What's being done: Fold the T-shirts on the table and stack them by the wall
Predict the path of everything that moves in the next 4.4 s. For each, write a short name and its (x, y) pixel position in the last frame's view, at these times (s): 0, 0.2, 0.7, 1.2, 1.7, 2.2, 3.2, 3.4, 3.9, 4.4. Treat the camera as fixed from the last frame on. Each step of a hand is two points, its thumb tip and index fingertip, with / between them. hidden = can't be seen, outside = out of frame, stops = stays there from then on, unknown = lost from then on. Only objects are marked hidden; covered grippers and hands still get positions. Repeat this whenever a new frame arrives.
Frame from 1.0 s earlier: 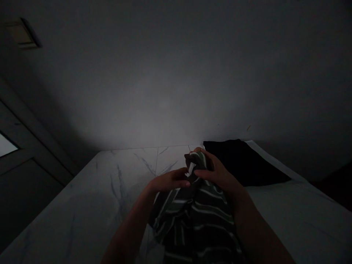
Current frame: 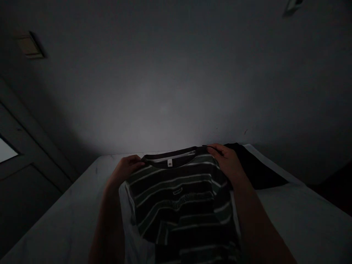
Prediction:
dark striped T-shirt: (181, 205) (179, 201) (164, 115) (160, 180) (167, 222) (170, 211) (171, 211) (171, 211) (171, 211) (166, 203)
left hand: (145, 164)/(142, 167) (140, 151)/(138, 152) (118, 86)/(115, 91) (49, 108)/(62, 123) (139, 164)/(137, 165) (143, 161)/(144, 161) (146, 238)/(155, 219) (129, 256)/(138, 234) (162, 243)/(167, 223) (210, 189)/(206, 183)
right hand: (206, 148)/(203, 151) (198, 138)/(198, 140) (202, 91)/(206, 96) (253, 108)/(251, 120) (189, 162)/(192, 166) (185, 157)/(187, 158) (198, 259)/(181, 231) outside outside (214, 168)/(210, 166)

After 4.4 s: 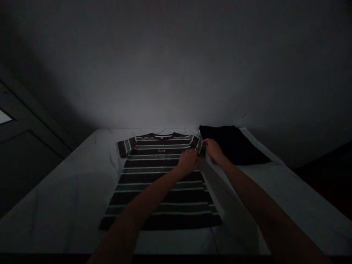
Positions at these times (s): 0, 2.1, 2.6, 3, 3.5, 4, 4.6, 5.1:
dark striped T-shirt: (159, 172) (163, 172) (155, 179) (172, 180) (173, 182) (173, 182) (162, 178) (153, 178)
left hand: (200, 162)/(197, 157) (174, 215)/(181, 205) (120, 201)/(121, 196) (143, 214)/(153, 205) (141, 222)/(152, 216) (140, 205)/(141, 202) (125, 190)/(131, 189) (128, 198)/(136, 183)
right hand: (206, 145)/(203, 144) (136, 144)/(134, 142) unknown

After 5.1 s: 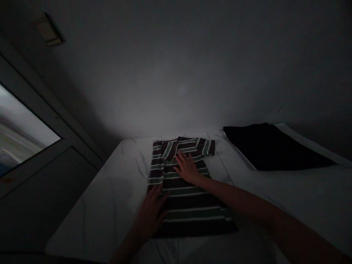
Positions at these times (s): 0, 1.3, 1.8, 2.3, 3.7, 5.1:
dark striped T-shirt: (184, 187) (192, 185) (176, 184) (173, 183) (176, 188) (187, 188)
right hand: (175, 168)/(175, 158) (221, 199)/(212, 187) (191, 229)/(178, 215) (204, 244)/(188, 228) (173, 181)/(171, 168) (199, 164)/(198, 165)

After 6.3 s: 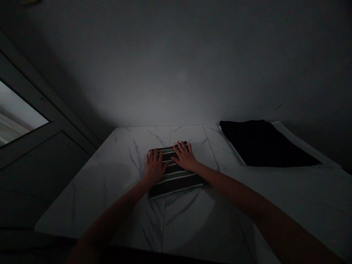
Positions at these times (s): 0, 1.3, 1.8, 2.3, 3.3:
dark striped T-shirt: (174, 172) (174, 172) (185, 164) (262, 141) (258, 147)
left hand: (168, 164)/(162, 153) (146, 160)/(144, 159) (178, 150)/(179, 140) (242, 134)/(236, 126) (261, 140)/(250, 133)
right hand: (171, 159)/(172, 148) (195, 158)/(193, 151) (192, 153)/(194, 152) (281, 132)/(280, 128) (253, 134)/(252, 128)

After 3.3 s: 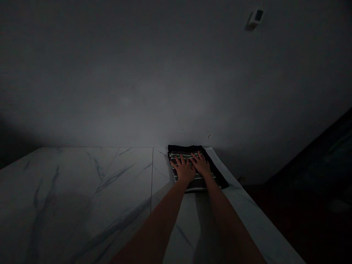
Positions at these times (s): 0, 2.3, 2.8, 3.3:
dark striped T-shirt: (193, 172) (193, 168) (134, 214) outside
black T-shirt: (212, 167) (213, 165) (170, 198) (125, 241)
white T-shirt: (221, 166) (222, 167) (187, 205) (138, 251)
left hand: (194, 165)/(188, 157) (192, 171)/(190, 166) (125, 214)/(128, 194) (27, 256)/(31, 229)
right hand: (191, 158)/(192, 152) (204, 223)/(201, 208) (213, 233)/(206, 223) (175, 221)/(175, 218)

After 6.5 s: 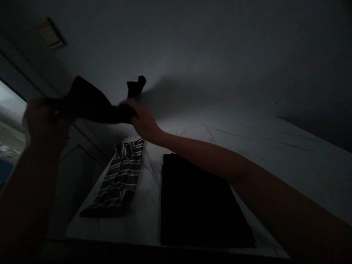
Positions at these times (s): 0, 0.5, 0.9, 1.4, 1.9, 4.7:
black T-shirt: (96, 106) (119, 191) (119, 191) (119, 191) (119, 191) hidden
black T-shirt: (201, 204) (201, 204) (198, 200) (199, 197) (97, 133) hidden
white T-shirt: (247, 213) (247, 213) (247, 213) (247, 213) (247, 213) (217, 192)
left hand: (65, 107)/(64, 95) (103, 202)/(106, 200) (175, 171)/(176, 162) (143, 161)/(146, 159) (66, 125)/(67, 120) (186, 174)/(188, 167)

